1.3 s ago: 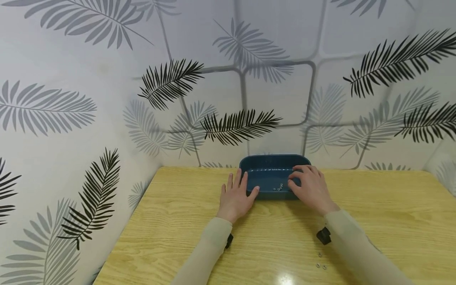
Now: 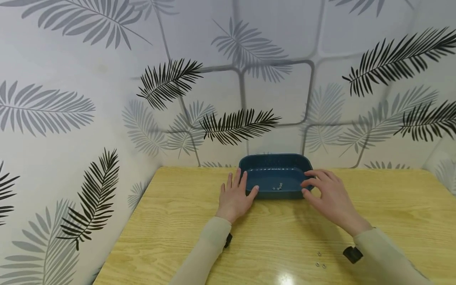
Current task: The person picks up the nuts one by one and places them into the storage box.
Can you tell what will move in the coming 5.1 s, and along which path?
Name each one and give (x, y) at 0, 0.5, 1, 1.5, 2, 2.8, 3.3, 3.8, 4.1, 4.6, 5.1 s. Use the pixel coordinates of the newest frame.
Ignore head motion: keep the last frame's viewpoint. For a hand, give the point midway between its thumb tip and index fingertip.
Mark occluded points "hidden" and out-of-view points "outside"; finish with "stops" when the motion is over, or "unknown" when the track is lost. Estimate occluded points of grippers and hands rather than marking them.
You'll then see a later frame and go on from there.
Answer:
small silver metal nut: (319, 254) (319, 254) (319, 254) (319, 254) (319, 254) (319, 254) (319, 254) (320, 255) (319, 254) (318, 248) (316, 232)
right hand: (297, 186) (303, 196) (304, 208) (308, 219) (315, 229) (312, 245) (313, 248) (312, 249) (312, 248) (313, 241) (310, 228)

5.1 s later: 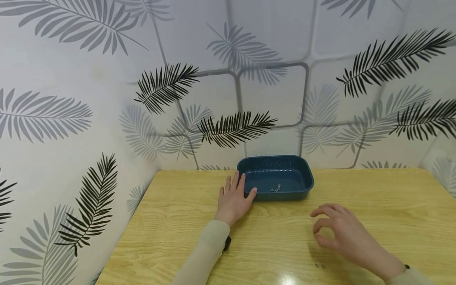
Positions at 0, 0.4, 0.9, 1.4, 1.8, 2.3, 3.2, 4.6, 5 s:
small silver metal nut: (314, 233) (308, 220) (300, 203) (295, 184) (290, 178) (285, 175) (280, 178) (276, 186) (276, 186)
right hand: (309, 229) (303, 216) (297, 200) (292, 183) (288, 177) (283, 173) (278, 175) (282, 177) (287, 181)

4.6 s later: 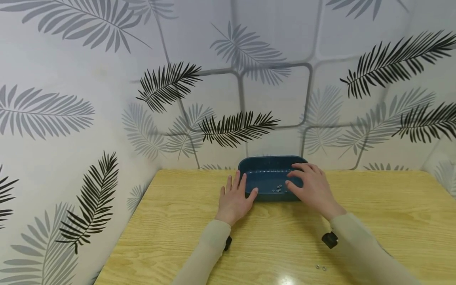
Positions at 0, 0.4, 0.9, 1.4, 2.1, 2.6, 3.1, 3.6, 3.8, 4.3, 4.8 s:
right hand: (284, 177) (288, 181) (294, 191) (298, 203) (302, 228) (307, 239) (308, 251) (307, 258) (309, 259) (312, 259) (313, 258)

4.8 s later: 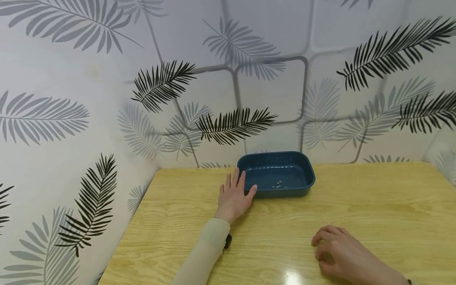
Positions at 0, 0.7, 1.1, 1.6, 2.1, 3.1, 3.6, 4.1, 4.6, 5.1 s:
small silver metal nut: (318, 260) (317, 248) (317, 235) (312, 213) (306, 193) (297, 175) (292, 174) (290, 177) (286, 187) (286, 187)
right hand: (313, 254) (313, 242) (312, 229) (306, 209) (302, 191) (294, 174) (289, 172) (287, 176) (285, 174) (289, 175)

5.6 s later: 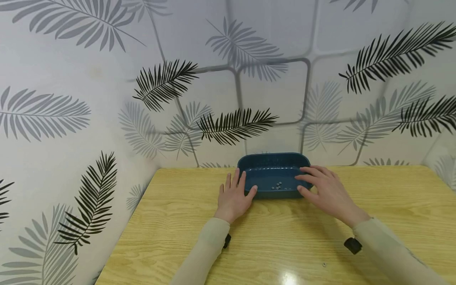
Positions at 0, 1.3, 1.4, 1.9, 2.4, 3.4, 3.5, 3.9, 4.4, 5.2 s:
small silver metal nut: (324, 264) (324, 264) (324, 264) (324, 264) (324, 264) (324, 264) (324, 264) (324, 264) (323, 265) (317, 244)
right hand: (293, 181) (313, 213) (314, 215) (316, 230) (316, 244) (315, 258) (317, 258) (318, 258) (316, 258) (312, 239)

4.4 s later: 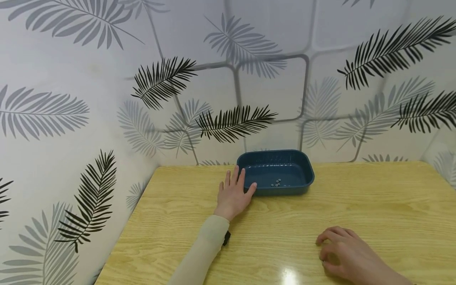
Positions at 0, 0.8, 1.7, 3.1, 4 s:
small silver metal nut: (322, 260) (316, 240) (306, 209) (288, 177) (281, 169)
right hand: (315, 254) (311, 235) (301, 206) (286, 176) (279, 167)

